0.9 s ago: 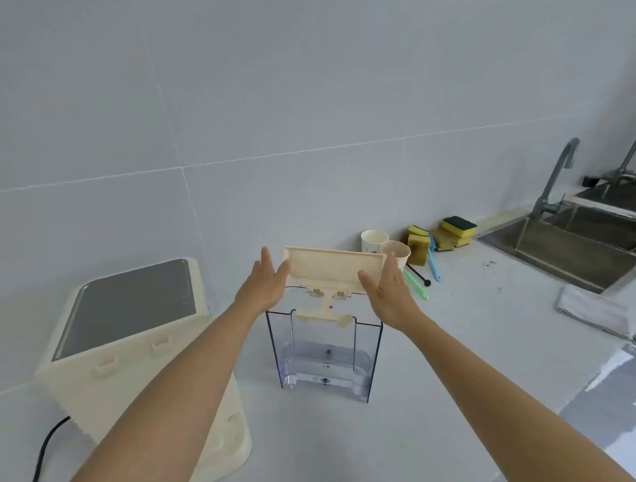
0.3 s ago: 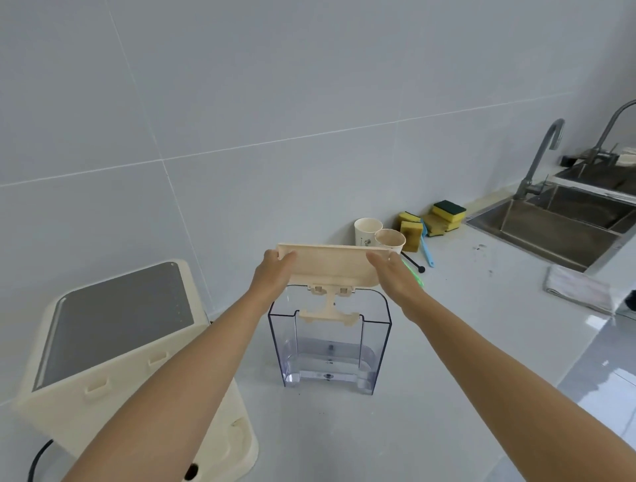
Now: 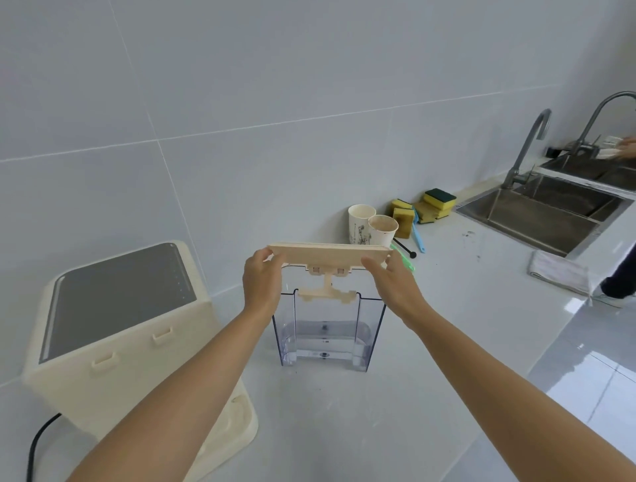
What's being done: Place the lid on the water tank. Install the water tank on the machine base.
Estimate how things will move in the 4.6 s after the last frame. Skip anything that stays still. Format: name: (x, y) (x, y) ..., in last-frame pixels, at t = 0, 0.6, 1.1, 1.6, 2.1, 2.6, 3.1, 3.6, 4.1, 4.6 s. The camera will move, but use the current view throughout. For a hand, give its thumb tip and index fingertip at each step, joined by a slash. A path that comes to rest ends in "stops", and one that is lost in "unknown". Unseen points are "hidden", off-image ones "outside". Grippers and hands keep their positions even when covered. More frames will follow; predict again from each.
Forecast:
cream plastic tank lid: (329, 256) (327, 281) (328, 281) (327, 281) (335, 286) (335, 293) (339, 288) (339, 294) stops
clear plastic water tank: (326, 326) (326, 326) (326, 326) (328, 330) (334, 339) (333, 363) (333, 372) (327, 379) (337, 344) (340, 346)
left hand: (279, 253)/(279, 249) (278, 299)/(270, 276) (281, 289)/(258, 291) (290, 285)/(275, 304) (301, 262)/(300, 277) (320, 256)/(325, 272) (366, 309)/(338, 279) (352, 320)/(340, 298) (316, 315)/(319, 285) (303, 309)/(293, 267)
right hand: (365, 256)/(369, 245) (368, 315)/(376, 290) (374, 279)/(398, 260) (357, 271)/(359, 273) (350, 297)/(373, 309) (332, 305)/(361, 327) (320, 256)/(321, 239) (315, 263)/(318, 261) (355, 273)/(360, 264) (370, 289)/(377, 270)

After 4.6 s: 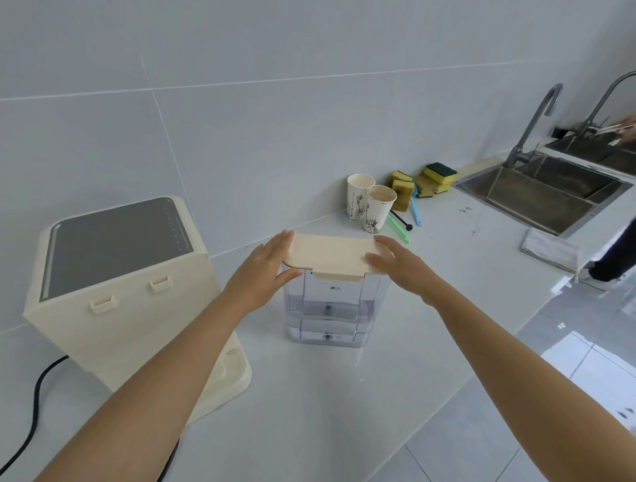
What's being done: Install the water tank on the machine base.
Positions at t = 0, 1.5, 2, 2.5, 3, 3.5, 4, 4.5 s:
cream plastic tank lid: (335, 254) (308, 248) (195, 261) (133, 269) (140, 287) (145, 297) (147, 296) (139, 295)
clear plastic water tank: (333, 306) (311, 310) (215, 333) (164, 344) (164, 357) (166, 363) stops
left hand: (298, 268)/(290, 227) (282, 320)/(272, 282) (171, 360)/(165, 325) (107, 383)/(106, 342) (114, 391)/(105, 361) (120, 398)/(111, 366) (124, 393)/(113, 361) (114, 377)/(41, 336)
right hand: (364, 251)/(373, 234) (337, 316)/(347, 278) (249, 335)/(257, 292) (201, 343)/(203, 299) (199, 357)/(200, 306) (202, 361)/(199, 315) (204, 363)/(204, 313) (196, 347)/(226, 288)

